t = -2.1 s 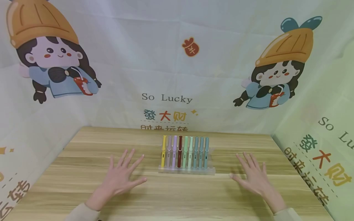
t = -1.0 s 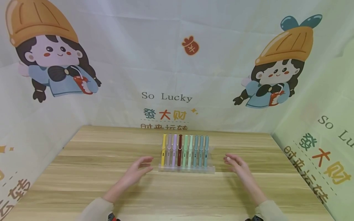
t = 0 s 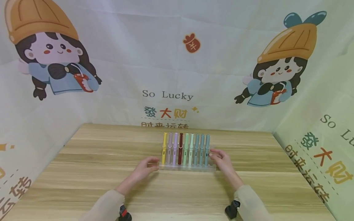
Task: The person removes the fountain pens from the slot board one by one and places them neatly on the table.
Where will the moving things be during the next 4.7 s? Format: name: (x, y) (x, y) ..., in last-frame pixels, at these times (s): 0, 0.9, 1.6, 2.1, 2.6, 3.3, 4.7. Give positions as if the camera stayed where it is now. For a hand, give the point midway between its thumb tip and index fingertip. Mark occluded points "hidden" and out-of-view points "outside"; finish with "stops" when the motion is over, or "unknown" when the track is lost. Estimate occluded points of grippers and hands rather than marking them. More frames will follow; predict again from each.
blue-grey fountain pen: (207, 150) (207, 150) (209, 147) (217, 148) (223, 157) (224, 163) (224, 169)
right hand: (204, 149) (201, 149) (204, 144) (211, 144) (216, 151) (217, 157) (216, 154)

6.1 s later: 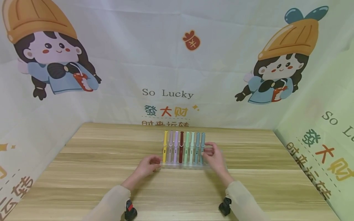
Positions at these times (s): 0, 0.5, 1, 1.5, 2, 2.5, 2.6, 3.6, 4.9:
blue-grey fountain pen: (202, 148) (202, 148) (205, 145) (212, 146) (223, 152) (231, 156) (231, 157) (232, 165) (230, 165)
right hand: (197, 146) (198, 146) (200, 141) (207, 142) (216, 146) (223, 149) (224, 149) (223, 156) (220, 152)

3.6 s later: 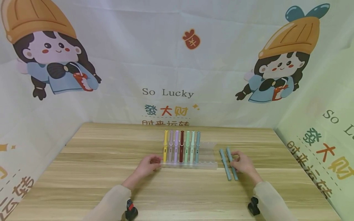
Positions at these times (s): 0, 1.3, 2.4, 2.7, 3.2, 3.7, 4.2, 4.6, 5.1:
blue-grey fountain pen: (198, 147) (198, 147) (198, 147) (198, 147) (198, 147) (199, 147) (205, 144) (214, 147) (227, 150)
right hand: (223, 156) (220, 151) (196, 146) (193, 145) (193, 145) (194, 144) (200, 141) (209, 144) (220, 146)

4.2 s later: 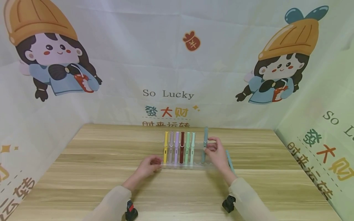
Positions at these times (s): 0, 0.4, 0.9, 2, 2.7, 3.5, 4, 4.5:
blue-grey fountain pen: (205, 145) (215, 148) (227, 151) (238, 163) stops
right hand: (200, 142) (209, 145) (221, 147) (229, 156) (229, 159) (227, 158) (227, 153) (213, 151)

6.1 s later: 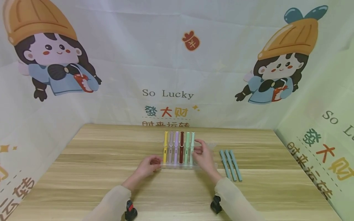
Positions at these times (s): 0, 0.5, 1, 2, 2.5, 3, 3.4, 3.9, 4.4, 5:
pale mint fountain pen: (192, 148) (193, 148) (195, 145) (213, 144) (226, 145) (237, 147) (242, 155) (242, 163) (243, 165) (241, 166)
right hand: (188, 144) (189, 144) (191, 139) (207, 139) (219, 139) (228, 141) (233, 148) (233, 155) (232, 157) (232, 157)

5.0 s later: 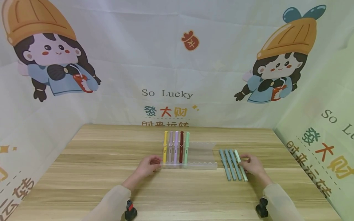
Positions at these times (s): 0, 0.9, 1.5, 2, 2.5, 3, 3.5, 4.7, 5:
light green fountain pen: (187, 147) (187, 147) (187, 147) (187, 147) (187, 147) (187, 147) (187, 148) (195, 146) (201, 148)
right hand: (232, 157) (225, 154) (209, 152) (196, 147) (188, 144) (184, 144) (183, 144) (191, 140) (197, 142)

